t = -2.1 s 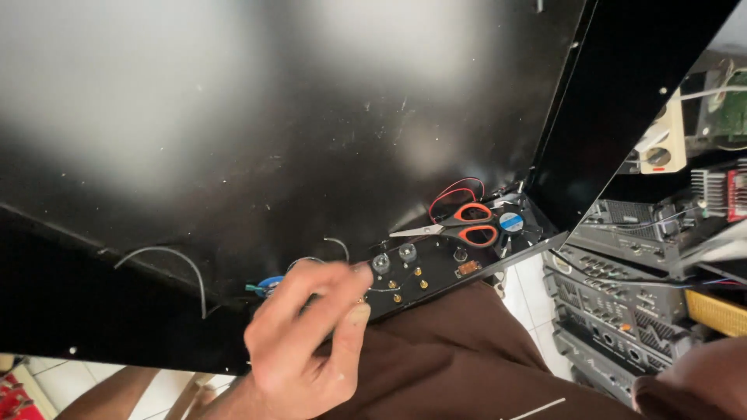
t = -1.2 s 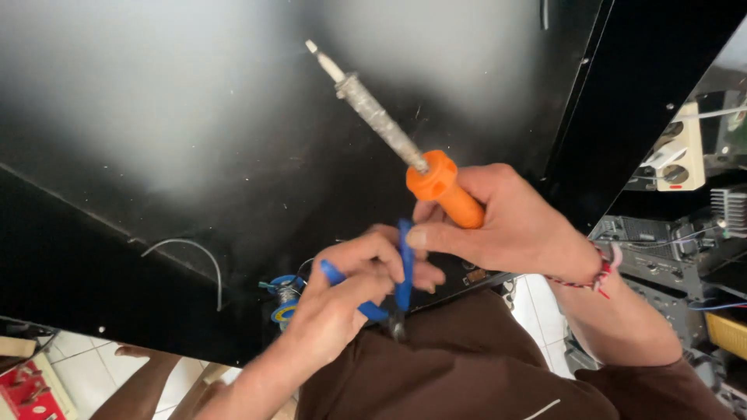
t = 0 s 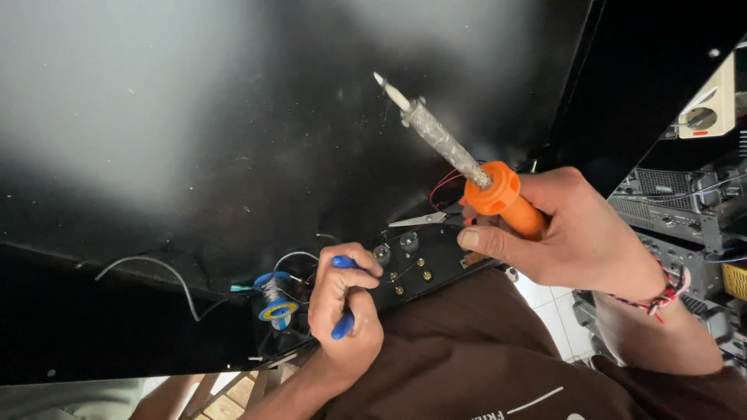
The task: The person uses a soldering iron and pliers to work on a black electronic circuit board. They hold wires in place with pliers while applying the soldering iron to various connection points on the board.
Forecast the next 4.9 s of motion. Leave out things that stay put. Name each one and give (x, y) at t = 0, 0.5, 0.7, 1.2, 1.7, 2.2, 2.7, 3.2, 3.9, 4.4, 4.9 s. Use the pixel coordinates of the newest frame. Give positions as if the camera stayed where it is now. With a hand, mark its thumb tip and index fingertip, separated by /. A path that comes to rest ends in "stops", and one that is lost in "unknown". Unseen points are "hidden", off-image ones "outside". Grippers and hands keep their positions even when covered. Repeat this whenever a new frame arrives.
orange-handled soldering iron: (480, 177) (495, 216) (491, 221) (397, 244) (386, 236) (379, 258) (379, 250) (380, 245) (379, 246) (416, 235) (464, 263)
blue-handled pliers: (348, 292) (344, 265) (333, 266) (327, 281) (322, 284) (321, 288) (337, 300) (332, 308) (335, 301) (333, 302) (330, 306)
left hand: (349, 282)/(372, 288) (344, 270)/(357, 266) (337, 268)/(343, 266) (333, 282)/(326, 276) (324, 281)/(325, 283) (324, 281)/(329, 286) (357, 307)/(336, 294) (358, 325)/(336, 301) (357, 312)/(338, 294) (359, 314)/(339, 296) (353, 314)/(334, 298)
right hand: (463, 241)/(476, 233) (508, 264)/(563, 263) (501, 265)/(548, 268) (415, 271)/(400, 250) (396, 275)/(403, 254) (409, 273)/(405, 248) (406, 272)/(406, 244) (404, 271)/(409, 242) (404, 272)/(411, 243) (435, 279)/(447, 244) (499, 273)/(469, 236)

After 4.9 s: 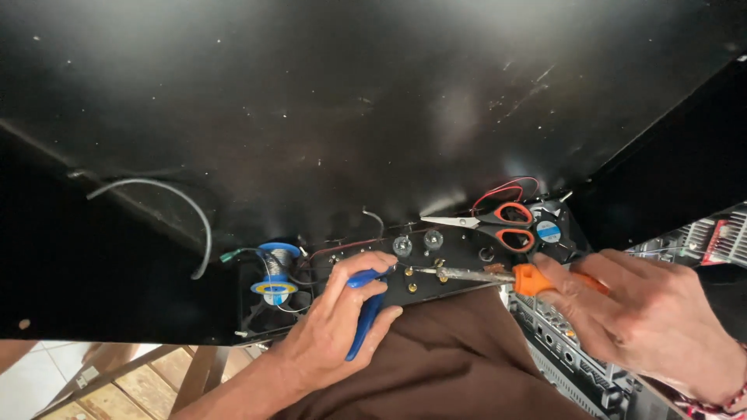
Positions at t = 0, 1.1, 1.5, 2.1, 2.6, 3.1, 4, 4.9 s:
orange-handled soldering iron: (514, 279) (494, 276) (482, 276) (476, 271) (476, 270) (478, 272) (485, 275) (486, 276)
blue-handled pliers: (372, 296) (372, 295) (369, 298) (372, 291) (375, 289) (381, 295) (397, 299) (395, 291)
left hand: (397, 310)/(381, 289) (401, 307)/(383, 285) (394, 308)/(380, 293) (391, 306)/(380, 292) (391, 307)/(375, 299) (389, 305)/(384, 292) (388, 303)/(377, 320) (383, 298)/(389, 305)
right hand: (545, 295)/(533, 253) (529, 284)/(511, 255) (541, 265)/(499, 256) (532, 262)/(491, 244) (529, 265)/(495, 249) (529, 270)/(499, 252) (546, 276)/(504, 257) (533, 282)/(511, 267)

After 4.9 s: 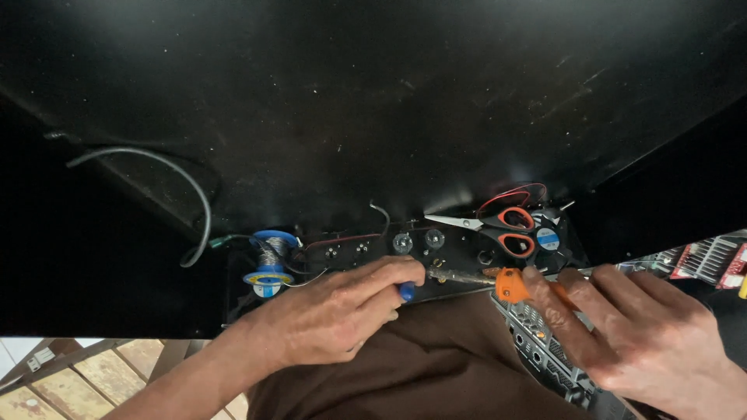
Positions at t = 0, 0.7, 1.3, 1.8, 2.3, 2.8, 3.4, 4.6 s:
orange-handled soldering iron: (497, 282) (496, 281) (498, 283) (500, 282) (566, 256) (569, 245) (557, 239) (554, 244)
blue-handled pliers: (405, 293) (406, 293) (408, 295) (408, 294) (408, 296) (404, 289) (399, 288) (392, 280)
left hand: (393, 300)/(397, 306) (386, 294)/(400, 306) (380, 296)/(397, 307) (386, 295)/(393, 309) (398, 297)/(389, 312) (410, 306)/(409, 296) (411, 310)/(413, 294) (410, 300)/(408, 283)
right hand: (545, 293)/(526, 276) (548, 285)/(522, 266) (539, 292)/(524, 270) (541, 295)/(525, 273) (608, 291)/(616, 246) (601, 277)/(620, 238) (583, 263)/(604, 236) (579, 266)/(606, 240)

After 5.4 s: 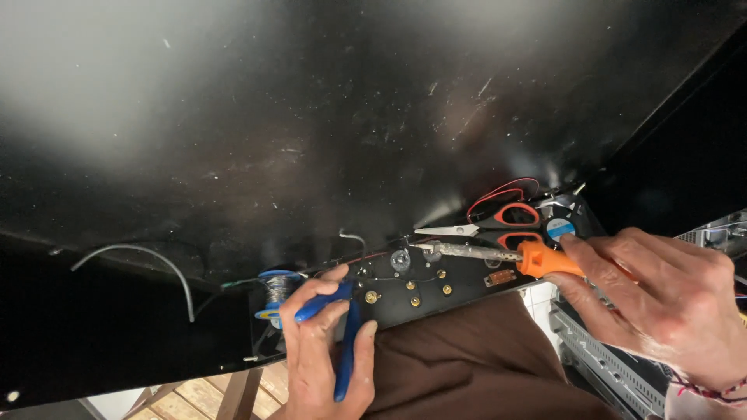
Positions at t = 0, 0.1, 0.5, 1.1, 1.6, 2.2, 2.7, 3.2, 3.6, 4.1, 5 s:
blue-handled pliers: (344, 312) (346, 303) (353, 285) (356, 287) (353, 318) (327, 314) (338, 288) (338, 288) (338, 288) (341, 290) (350, 295)
grey wire with green tip: (280, 280) (295, 266) (304, 257) (293, 250) (307, 256) stops
left hand: (368, 323)/(350, 307) (367, 319)/(353, 305) (367, 298)/(363, 287) (369, 301)/(362, 289) (373, 361)/(357, 316) (315, 315)/(298, 357) (318, 325)/(317, 309) (278, 300)/(289, 294) (344, 341)/(347, 322) (335, 324)/(311, 297) (327, 345)/(318, 320)

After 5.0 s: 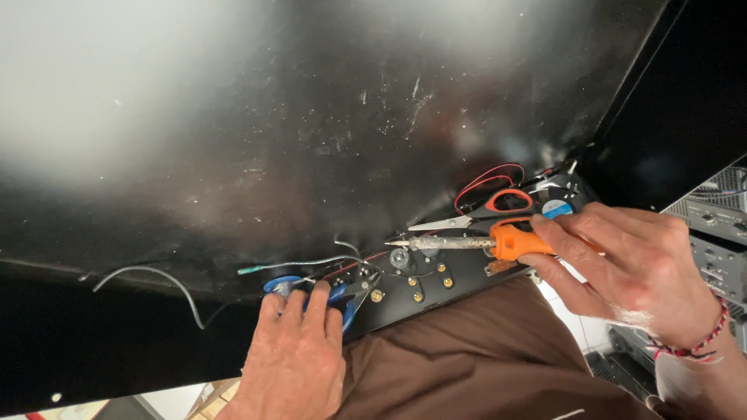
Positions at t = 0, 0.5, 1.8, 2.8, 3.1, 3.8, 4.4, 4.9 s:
orange-handled soldering iron: (493, 241) (492, 241) (491, 245) (489, 251) (480, 251) (466, 253) stops
blue-handled pliers: (348, 294) (350, 291) (354, 286) (358, 277) stops
grey wire with green tip: (306, 262) (306, 262) (320, 243) (331, 250) stops
left hand: (332, 343)/(322, 320) (340, 338)/(328, 309) (357, 308)/(334, 310) (360, 286)/(334, 305) (359, 284)/(334, 302) (357, 284)/(332, 305) stops
right hand: (523, 249)/(539, 224) (522, 252)/(538, 224) (523, 253)/(537, 226) (520, 260)/(529, 229) (506, 264)/(514, 230) (489, 263)/(493, 233) (484, 260)/(488, 231) (490, 253)/(491, 232)

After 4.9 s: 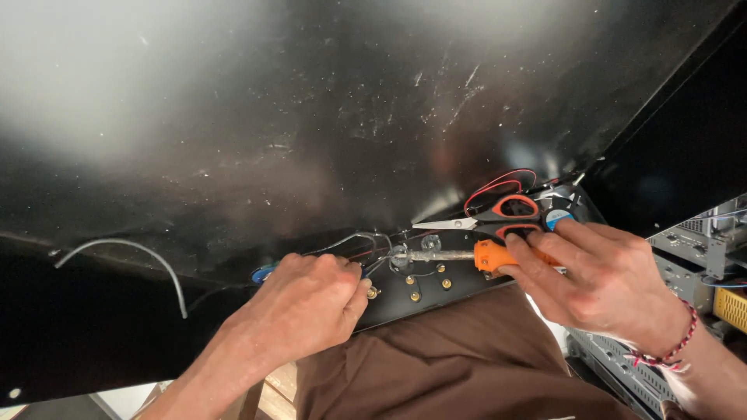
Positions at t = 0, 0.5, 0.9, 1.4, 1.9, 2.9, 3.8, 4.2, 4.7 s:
right hand: (505, 260)/(509, 239) (512, 250)/(515, 252) (512, 244)/(517, 250) (515, 247)/(523, 260) (525, 247)/(522, 255) (513, 248)/(525, 258) (520, 251)/(520, 259) (516, 250)/(527, 260) (516, 247)/(525, 254)

